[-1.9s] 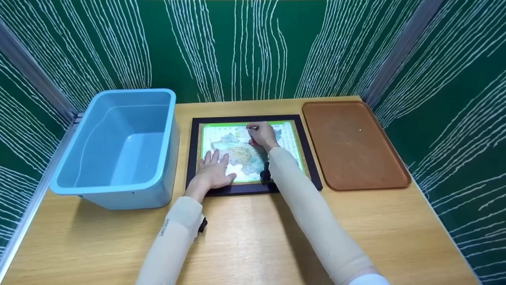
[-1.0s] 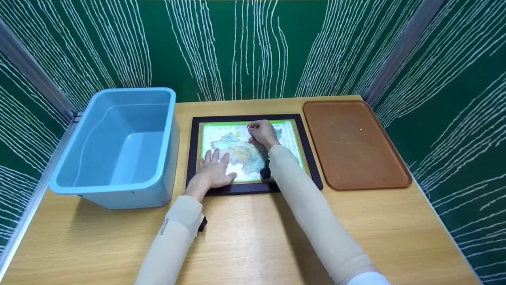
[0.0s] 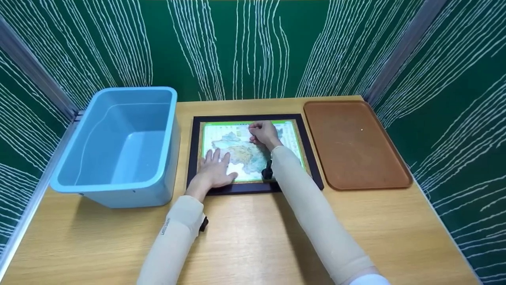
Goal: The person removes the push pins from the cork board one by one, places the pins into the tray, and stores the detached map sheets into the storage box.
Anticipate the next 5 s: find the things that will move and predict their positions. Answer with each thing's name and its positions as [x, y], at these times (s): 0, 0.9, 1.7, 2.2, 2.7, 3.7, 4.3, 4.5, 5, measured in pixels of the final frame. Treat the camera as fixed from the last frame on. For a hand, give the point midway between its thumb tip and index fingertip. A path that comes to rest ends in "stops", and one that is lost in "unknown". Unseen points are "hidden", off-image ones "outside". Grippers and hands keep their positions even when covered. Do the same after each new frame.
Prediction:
small push pin: [250, 127] [249, 128] [249, 129] [252, 130] [258, 125] [308, 126] [339, 136] [345, 136] [345, 140]
right hand: [259, 128] [258, 129] [259, 129] [261, 129] [268, 124] [317, 125] [350, 134] [355, 135] [356, 137]

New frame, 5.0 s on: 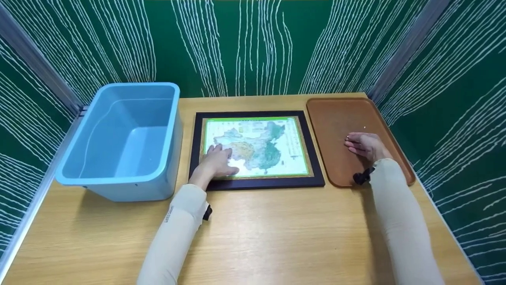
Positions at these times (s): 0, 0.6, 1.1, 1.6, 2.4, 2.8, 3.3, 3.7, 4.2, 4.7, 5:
right hand: [358, 135] [358, 136] [358, 136] [358, 136] [358, 136] [359, 135] [359, 133] [346, 132] [323, 140] [317, 142] [314, 142]

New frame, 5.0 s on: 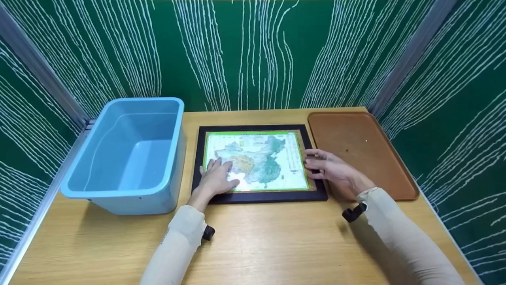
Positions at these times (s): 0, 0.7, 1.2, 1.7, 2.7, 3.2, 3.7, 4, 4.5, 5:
green-bordered map sheet: [257, 161] [257, 161] [258, 162] [263, 160] [268, 162] [267, 162] [267, 162] [266, 163] [270, 157] [262, 134]
left hand: [246, 169] [246, 166] [241, 163] [242, 162] [229, 164] [227, 164] [227, 164] [226, 163] [229, 153] [213, 130]
right hand: [316, 156] [318, 151] [320, 155] [318, 155] [321, 157] [320, 156] [321, 155] [321, 156] [326, 151] [330, 131]

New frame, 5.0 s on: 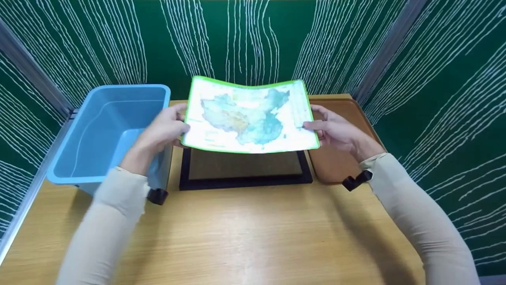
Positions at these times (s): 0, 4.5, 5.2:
green-bordered map sheet: [248, 118] [155, 130] [167, 129]
left hand: [200, 115] [99, 139] [147, 163]
right hand: [314, 114] [209, 118] [195, 117]

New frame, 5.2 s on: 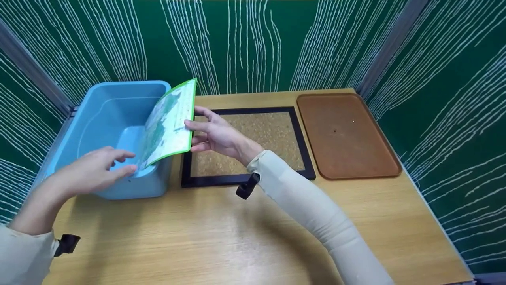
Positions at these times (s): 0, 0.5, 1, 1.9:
green-bordered map sheet: [168, 127] [162, 128] [155, 130] hidden
left hand: [148, 161] [155, 175] [152, 178] unknown

